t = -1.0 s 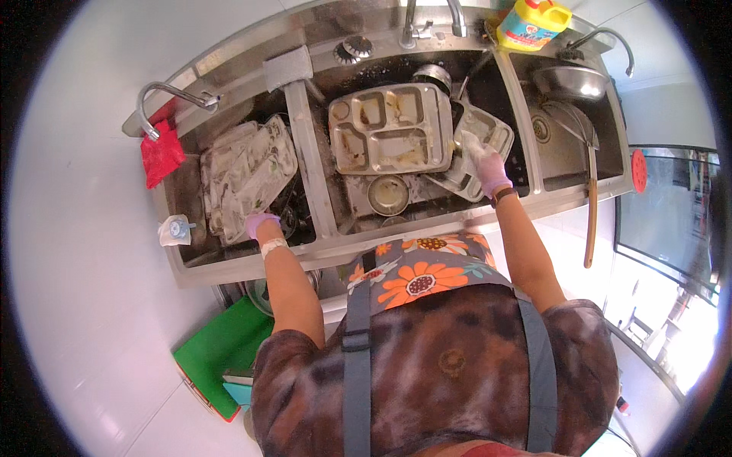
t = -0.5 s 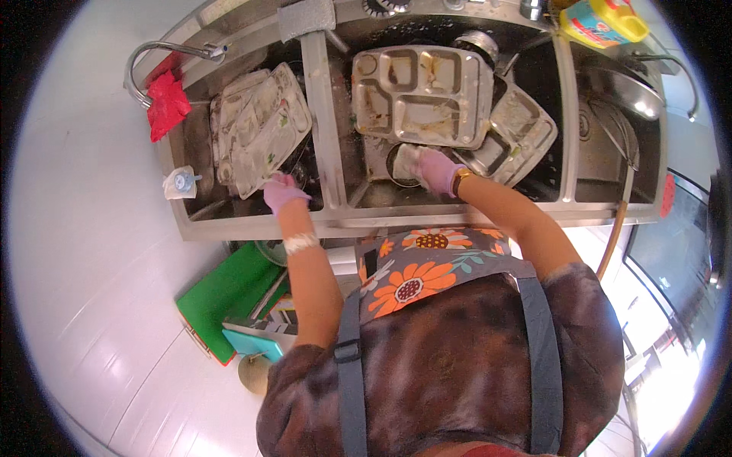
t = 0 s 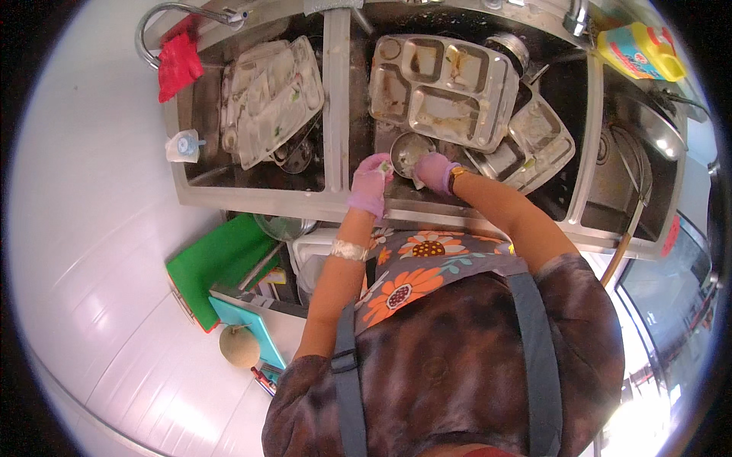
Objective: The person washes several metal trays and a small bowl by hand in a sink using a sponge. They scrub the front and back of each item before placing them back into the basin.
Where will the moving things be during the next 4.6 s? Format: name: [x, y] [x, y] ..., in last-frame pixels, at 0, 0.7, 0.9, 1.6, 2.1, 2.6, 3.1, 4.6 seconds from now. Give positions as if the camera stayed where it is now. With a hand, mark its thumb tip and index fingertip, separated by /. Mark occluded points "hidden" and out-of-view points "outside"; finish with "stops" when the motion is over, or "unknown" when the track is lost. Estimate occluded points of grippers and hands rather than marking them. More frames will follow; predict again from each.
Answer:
small steel bowl: [412, 154] [402, 152] [406, 156] [414, 132] [381, 162] [368, 146] [280, 97] [258, 138]
small steel bowl: hidden hidden hidden hidden [418, 111] [418, 111] [426, 106] [386, 134]
soapy dishwashing sponge: [419, 175] [407, 164] [409, 152] [414, 149] [392, 170] [418, 114] [425, 109] [433, 106]
left hand: [388, 164]/[387, 156] [379, 163]/[380, 154] [383, 159]/[380, 152] [400, 128]/[399, 108] [366, 120]/[390, 123] [323, 135]/[339, 122] [289, 110]/[283, 106] [348, 119]/[379, 108]
right hand: [428, 177]/[426, 173] [419, 175]/[417, 170] [409, 161]/[405, 160] [426, 155]/[419, 147] [394, 181]/[387, 162] [407, 113]/[399, 108] [428, 129]/[427, 120] [414, 129]/[404, 107]

